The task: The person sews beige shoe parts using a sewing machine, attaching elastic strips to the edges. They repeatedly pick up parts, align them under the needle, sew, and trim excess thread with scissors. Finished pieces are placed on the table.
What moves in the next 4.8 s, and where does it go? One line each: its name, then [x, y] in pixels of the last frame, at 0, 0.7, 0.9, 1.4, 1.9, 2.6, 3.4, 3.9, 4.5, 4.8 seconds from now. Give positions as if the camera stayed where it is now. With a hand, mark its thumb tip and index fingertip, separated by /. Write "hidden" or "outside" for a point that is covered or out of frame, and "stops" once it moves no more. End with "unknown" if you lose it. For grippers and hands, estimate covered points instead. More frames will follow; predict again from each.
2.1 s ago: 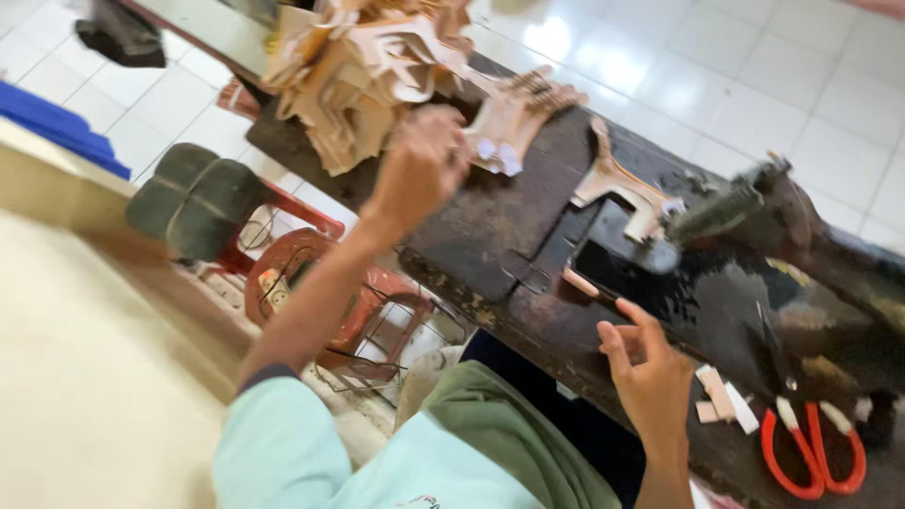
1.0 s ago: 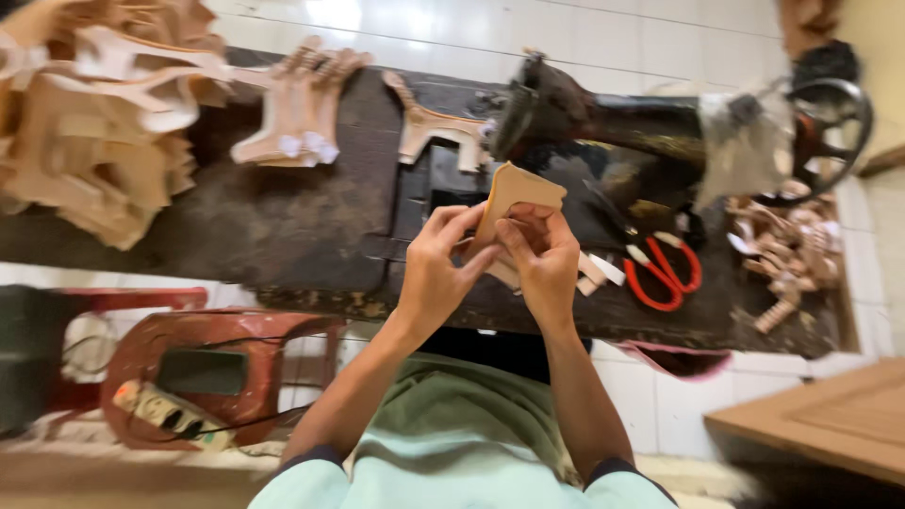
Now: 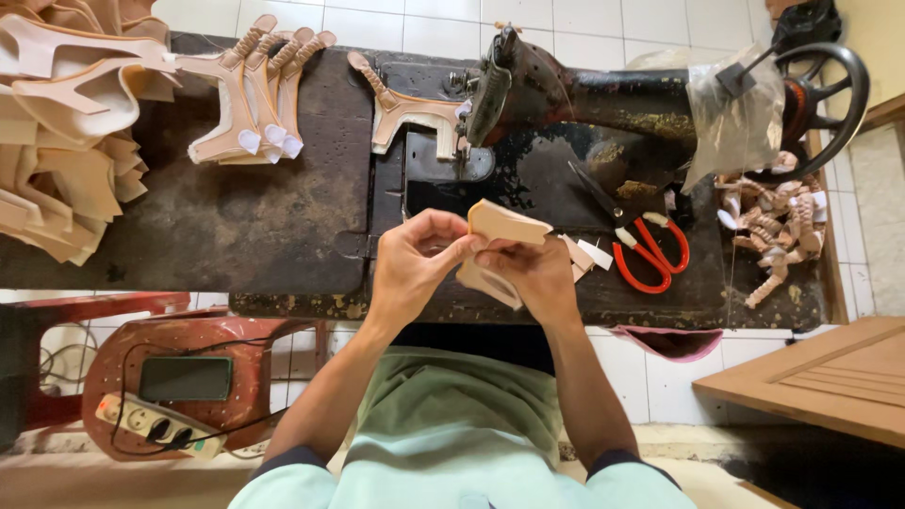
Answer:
beige shoe upper piece: [502, 233] [491, 236] [487, 242] [466, 241] [488, 227] [486, 223] [487, 206] [491, 194] [483, 184] [483, 184]
beige shoe upper with braided strap: [410, 112] [410, 112] [410, 112] [410, 112] [410, 112] [410, 112] [410, 112] [410, 112] [410, 112] [398, 50]
red-handled scissors: [633, 233] [633, 233] [633, 233] [633, 233] [633, 233] [633, 233] [633, 233] [633, 233] [642, 215] [562, 192]
left hand: [475, 240]/[468, 232] [465, 259]/[459, 240] [461, 266]/[461, 246] [438, 238]/[443, 223] [445, 230]/[451, 208] [448, 224]/[443, 213] [447, 203]/[440, 194] [449, 196]/[442, 184] [421, 155]/[423, 141] [470, 106]/[474, 67]
right hand: [488, 261]/[490, 246] [489, 254]/[485, 235] [482, 261]/[480, 240] [487, 237]/[489, 228] [464, 193]/[480, 181] [463, 191]/[469, 173] [472, 122]/[473, 97] [572, 225]/[586, 197] [611, 248]/[626, 208] [514, 225]/[550, 202]

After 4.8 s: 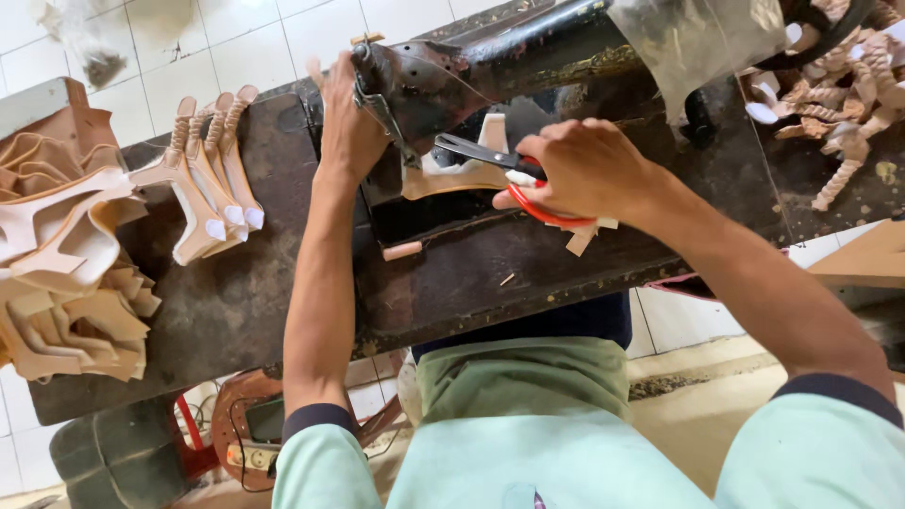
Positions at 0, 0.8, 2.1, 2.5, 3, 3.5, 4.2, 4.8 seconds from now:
beige shoe upper piece: [455, 175] [455, 175] [455, 175] [473, 157] [462, 145] [477, 142] [461, 171] [461, 168]
beige shoe upper with braided strap: [317, 73] [232, 58] [198, 182] stops
red-handled scissors: [520, 173] [523, 154] [601, 181] [626, 160] stops
left hand: [415, 96]/[399, 55] [85, 52]/[68, 37] [341, 204]/[332, 192] [437, 189]/[434, 156] [429, 183]/[436, 153] [464, 164]/[461, 134] [466, 201]/[466, 167] [466, 199]/[466, 166]
right hand: [502, 206]/[539, 163] [508, 173]/[529, 134] [621, 198]/[635, 163] [492, 181]/[501, 137] [454, 165]/[452, 146] [464, 166]/[466, 149] [462, 110]/[467, 115] [461, 126]/[453, 122]

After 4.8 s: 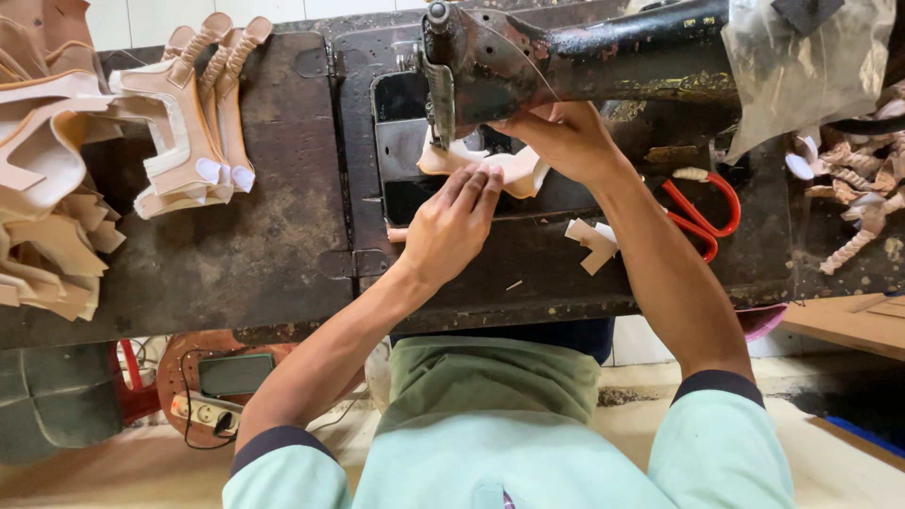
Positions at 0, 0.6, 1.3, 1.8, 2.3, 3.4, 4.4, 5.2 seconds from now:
beige shoe upper piece: [488, 167] [472, 192] [468, 182] [461, 179] [464, 167] [447, 150] [392, 169] [400, 145]
left hand: [486, 200]/[493, 166] [455, 210]/[459, 188] [468, 223]/[471, 204] [452, 227]/[469, 194] [443, 204]/[467, 175] [439, 171]/[422, 129] [447, 193]/[436, 188] [440, 165]/[417, 143]
right hand: [498, 122]/[490, 115] [503, 123]/[500, 109] [510, 223]/[502, 209] [510, 216]/[499, 204] [507, 202]/[493, 186] [496, 118]/[514, 146] [489, 121]/[476, 105] [548, 173]/[548, 137]

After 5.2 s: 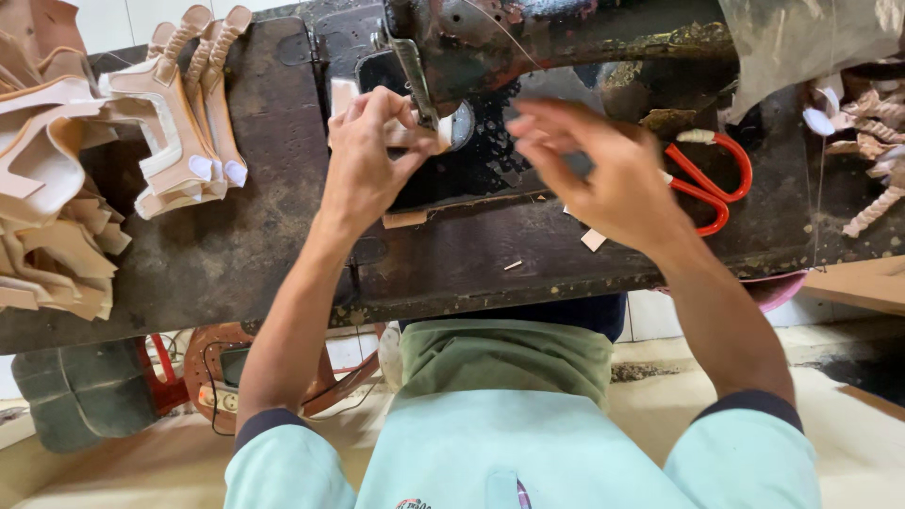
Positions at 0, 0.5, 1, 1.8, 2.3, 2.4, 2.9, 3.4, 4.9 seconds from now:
beige shoe upper piece: [389, 127] [355, 78] [362, 83] [385, 167] stops
red-handled scissors: [693, 170] [693, 170] [693, 170] [693, 170] [693, 170] [693, 170] [693, 170] [693, 170] [588, 309]
beige braided strap: hidden hidden hidden hidden hidden hidden hidden outside [464, 183]
left hand: [430, 145]/[404, 124] [417, 132]/[399, 113] [342, 73]/[314, 52] [378, 192]/[313, 160] [540, 215]/[542, 199] [536, 213]/[537, 197] [534, 204]/[535, 191] [533, 203]/[536, 188] [468, 215]/[483, 173]

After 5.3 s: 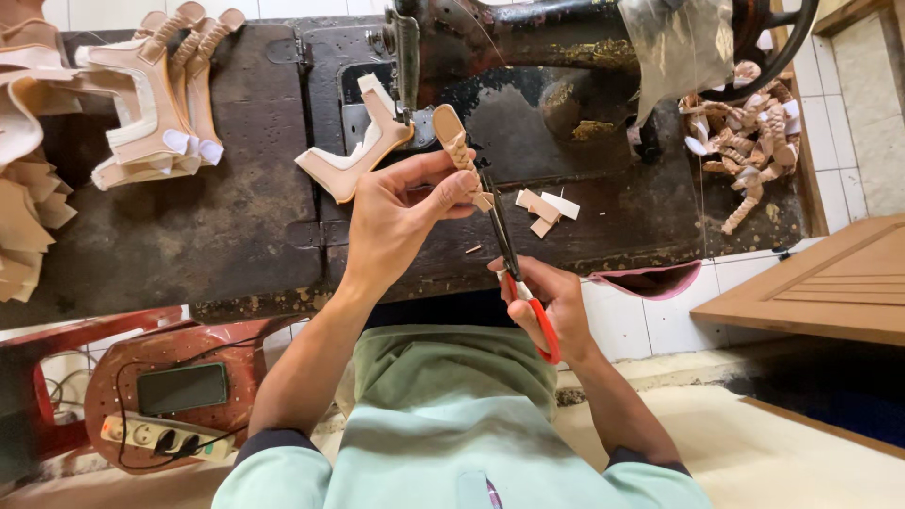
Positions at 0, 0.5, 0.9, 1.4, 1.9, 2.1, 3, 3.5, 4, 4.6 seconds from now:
beige shoe upper piece: [361, 153] [361, 153] [361, 153] [361, 153] [361, 153] [361, 153] [361, 153] [371, 110] stops
red-handled scissors: [518, 280] [533, 282] [570, 184] [583, 174] stops
beige braided strap: [461, 156] [476, 160] [458, 161] [478, 186] [480, 194] [479, 194] [461, 181] [465, 156] [424, 126] [424, 125]
left hand: [463, 177]/[470, 152] [479, 182]/[482, 160] [458, 172]/[483, 165] [478, 206]/[486, 193] [480, 215]/[487, 200] [478, 217]/[486, 204] [462, 200]/[456, 175] [407, 161]/[404, 126] [394, 163]/[393, 143] [389, 165]/[397, 125]
right hand: [507, 307]/[496, 268] [510, 289]/[515, 276] [575, 192]/[597, 158] [493, 201]/[492, 185] [496, 208]/[498, 199] [495, 211]/[496, 204] [586, 340]/[602, 369] [488, 175]/[482, 163] [436, 125]/[435, 119] [433, 124]/[436, 118]

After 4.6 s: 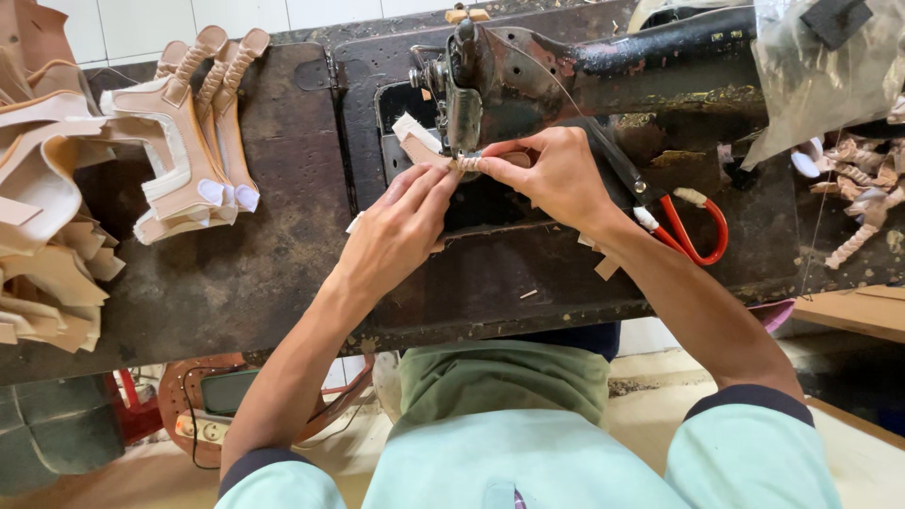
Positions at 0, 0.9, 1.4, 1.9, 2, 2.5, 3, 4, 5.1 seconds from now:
beige shoe upper piece: [420, 150] [419, 144] [419, 143] [419, 144] [420, 143] [418, 155] [417, 147] [416, 130] [494, 217]
left hand: [440, 215]/[449, 173] [439, 210]/[454, 162] [434, 213]/[450, 161] [435, 214]/[447, 161] [437, 215]/[446, 163] [444, 216]/[444, 164] [436, 214]/[446, 163] [434, 194]/[443, 172] [456, 206]/[462, 186]
right hand: [489, 164]/[491, 153] outside [501, 161]/[494, 148] [489, 41]/[471, 4] [474, 44]/[468, 4] [497, 162]/[493, 143] [496, 158]/[494, 142] [495, 148]/[503, 124] outside

